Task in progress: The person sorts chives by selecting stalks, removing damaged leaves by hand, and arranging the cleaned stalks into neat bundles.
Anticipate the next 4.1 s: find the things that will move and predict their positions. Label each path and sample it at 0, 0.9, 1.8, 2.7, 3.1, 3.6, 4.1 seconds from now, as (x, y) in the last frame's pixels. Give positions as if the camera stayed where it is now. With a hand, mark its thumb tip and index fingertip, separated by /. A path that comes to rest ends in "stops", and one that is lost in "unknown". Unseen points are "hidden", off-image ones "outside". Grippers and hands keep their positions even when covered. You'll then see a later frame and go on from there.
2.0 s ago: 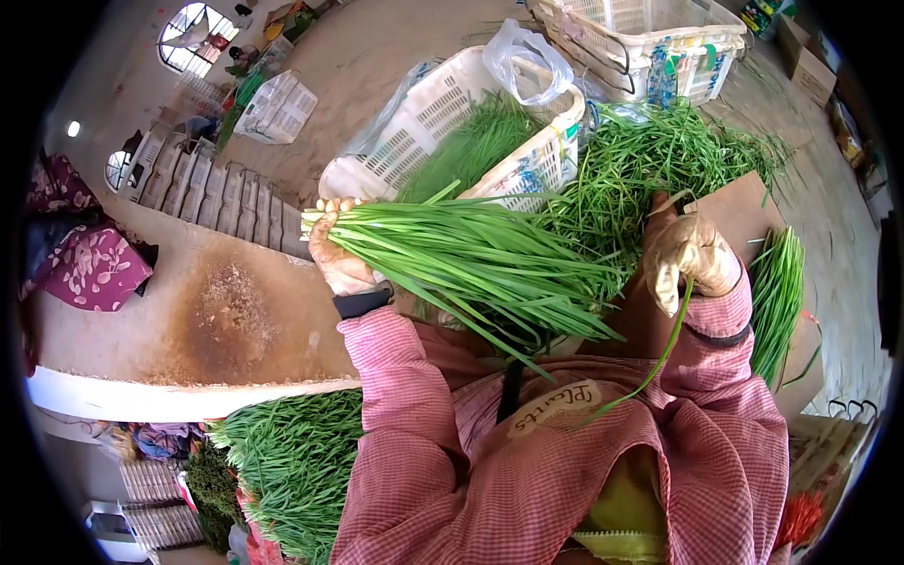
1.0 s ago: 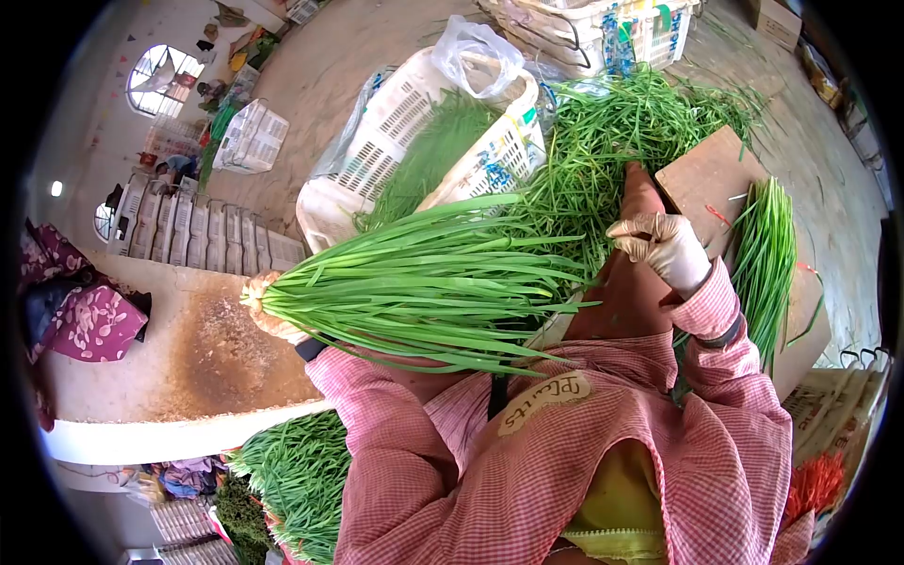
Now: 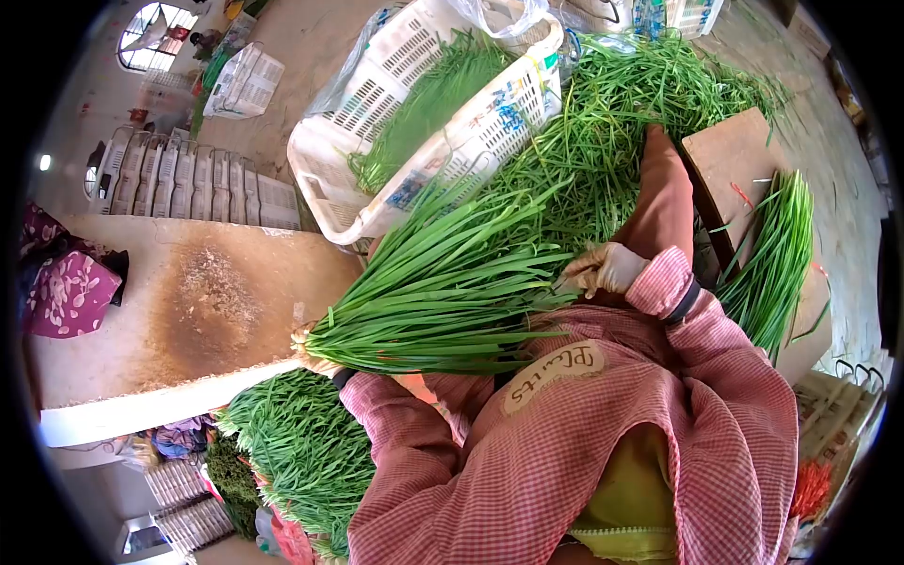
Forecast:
bunch of green chives: (431, 294) (439, 299) (376, 290) (454, 196) (469, 186) (871, 284) (781, 243)
left hand: (297, 340)/(294, 339) (318, 339)/(315, 336) (271, 293)/(258, 277) (325, 133)/(328, 114) (389, 99)/(376, 78) (440, 73)/(471, 53) (491, 101)/(500, 88)
right hand: (574, 285)/(565, 272) (607, 179)/(605, 183) (583, 172)/(585, 102) (477, 221)/(463, 199) (493, 217)/(475, 182) (863, 251)/(858, 231) (784, 232)/(819, 250)

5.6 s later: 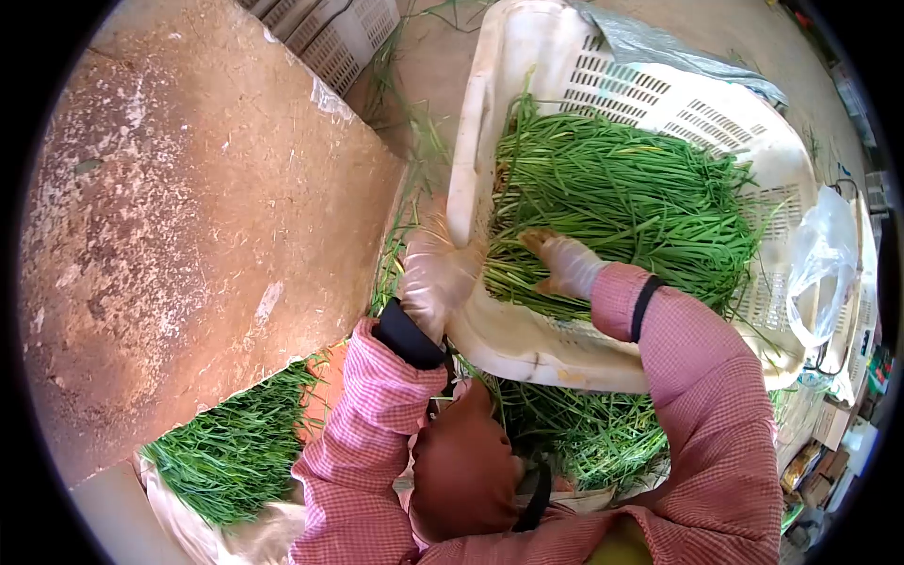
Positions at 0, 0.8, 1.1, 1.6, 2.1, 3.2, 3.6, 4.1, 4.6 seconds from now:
bunch of green chives: hidden (578, 270) (580, 276) (562, 279) (668, 287) hidden hidden outside outside
left hand: (476, 246)/(465, 198) (475, 249)/(460, 201) (478, 248)/(464, 196) (476, 244)/(469, 196) (566, 272)/(591, 222) unknown
right hand: (536, 289)/(526, 240) (531, 296)/(524, 255) (545, 302)/(534, 259) (525, 297)/(520, 278) (636, 291)/(635, 270) unknown

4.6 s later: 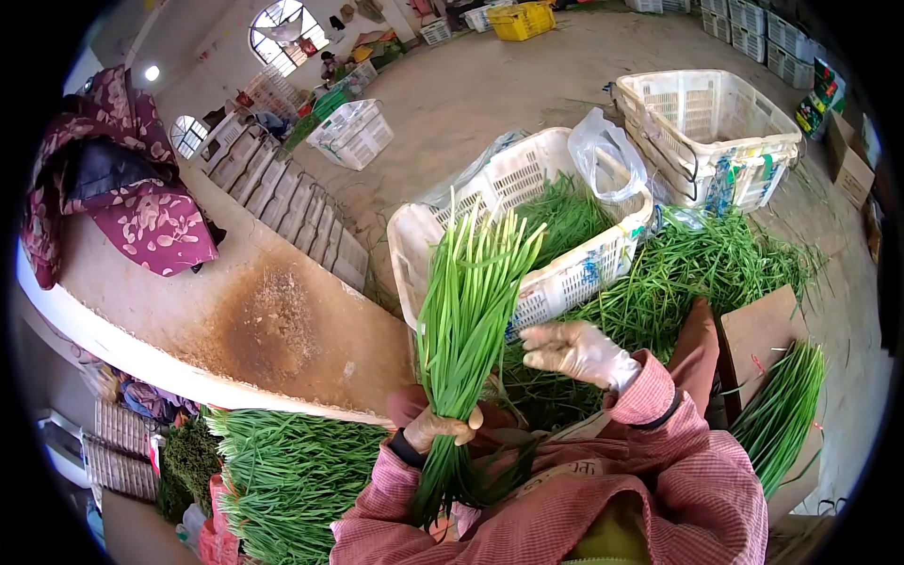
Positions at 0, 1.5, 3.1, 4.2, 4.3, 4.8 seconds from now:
bunch of green chives: (460, 346) (465, 397) (442, 425) (479, 422) (484, 431) (489, 430)
left hand: (464, 430)/(479, 409) (408, 435)/(416, 387) (388, 440)/(418, 405) (436, 491)/(451, 466) (439, 492)/(456, 469) (456, 504)/(467, 483)
right hand: (526, 359)/(525, 315) (686, 300)/(679, 301) (633, 313)/(639, 304) (557, 365)/(555, 326) (532, 373)/(529, 333) (636, 286)/(640, 282)

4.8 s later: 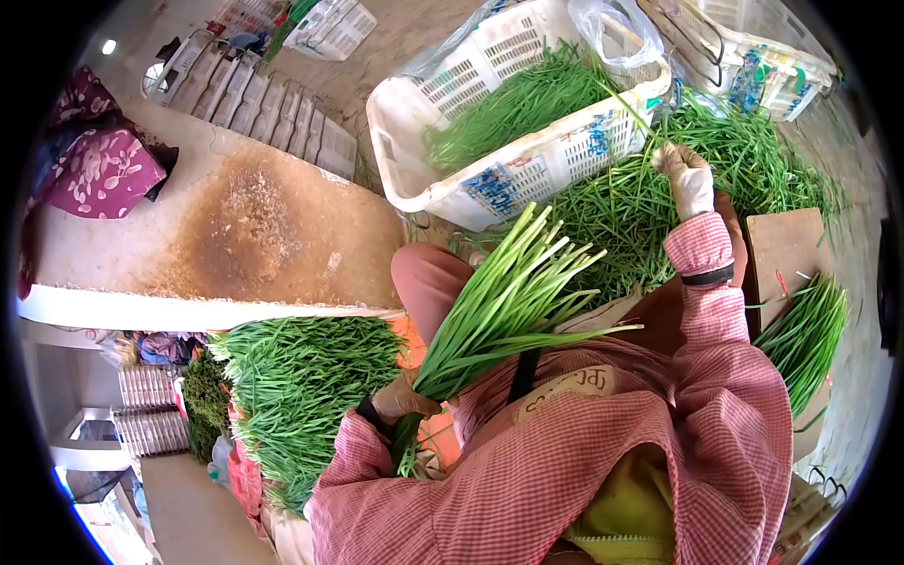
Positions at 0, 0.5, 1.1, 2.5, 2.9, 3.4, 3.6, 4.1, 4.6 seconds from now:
bunch of green chives: (477, 322) (488, 322) (488, 321) (481, 313) (480, 319) (508, 326) (489, 317) (556, 317) (548, 314)
left hand: (440, 414)/(453, 387) (455, 405)/(465, 373) (467, 412)/(476, 381) (467, 402)/(481, 373) (475, 410)/(487, 377) (480, 427)/(491, 396) (456, 419)/(470, 394) (494, 406)/(476, 343) (543, 362)/(552, 331)
right hand: (655, 157)/(659, 154) (554, 246)/(545, 237) (631, 177)/(626, 180) (635, 258)/(646, 230) (619, 241)/(613, 241) (578, 237)/(579, 222) (641, 235)/(657, 217) (578, 229)/(540, 233) (652, 191)/(642, 193)

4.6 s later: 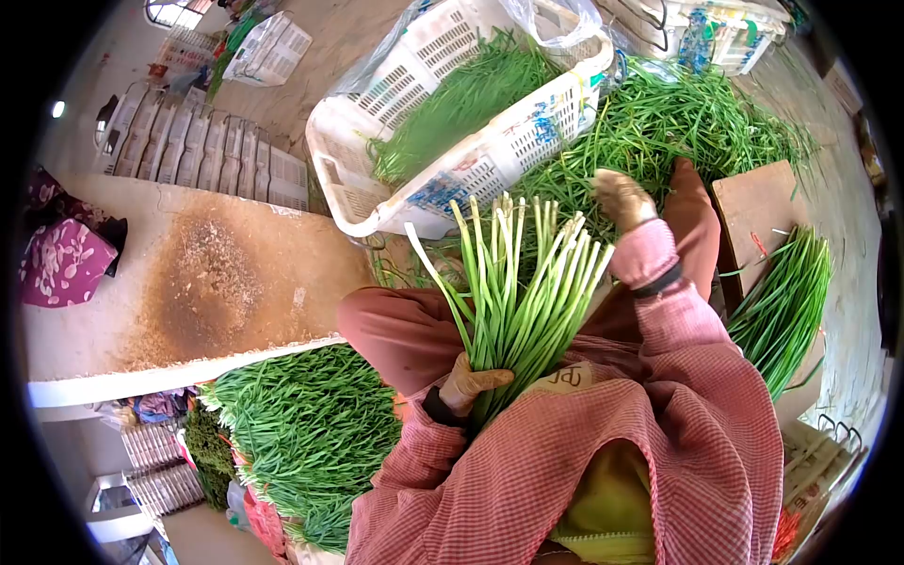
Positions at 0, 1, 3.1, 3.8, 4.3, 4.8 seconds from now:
right hand: (605, 178)/(594, 181) (569, 201)/(567, 213) (600, 132)/(597, 128) (576, 303)/(584, 295) (604, 180)/(594, 175) (625, 131)/(629, 120)

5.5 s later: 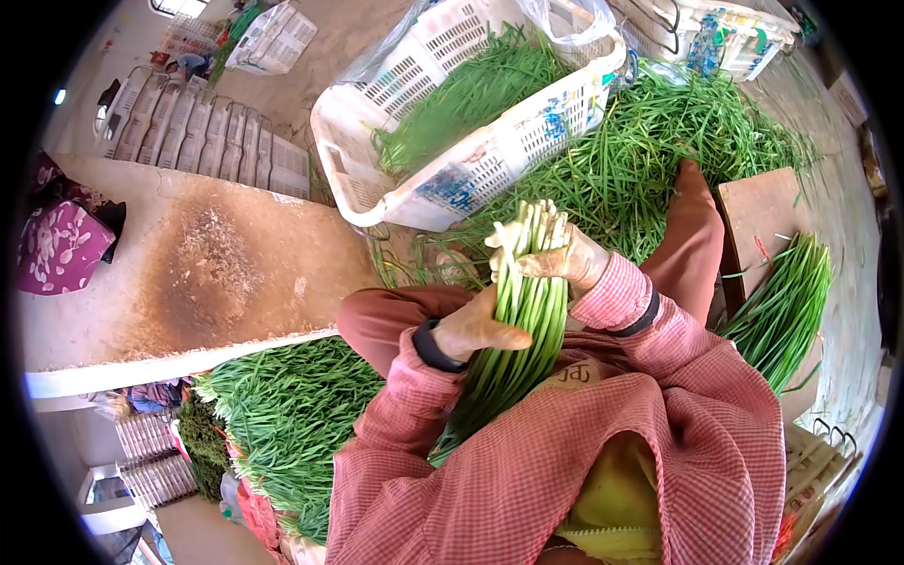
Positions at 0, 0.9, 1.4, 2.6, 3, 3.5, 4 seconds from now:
bunch of green chives: (517, 332) (530, 314) (525, 321) (538, 190) (659, 254) (685, 248) (685, 217)
left hand: (529, 342)/(554, 291) (560, 321)/(566, 285) (558, 330)/(563, 291) (518, 98)/(484, 49) (299, 28)/(341, 13) (644, 149)/(644, 144) (416, 139)/(401, 108)
right hand: (527, 269)/(498, 233) (611, 115)/(606, 66) (588, 114)/(574, 115) (556, 169)/(522, 155) (633, 305)/(624, 269) (655, 272)/(664, 246) (657, 254)/(659, 229)

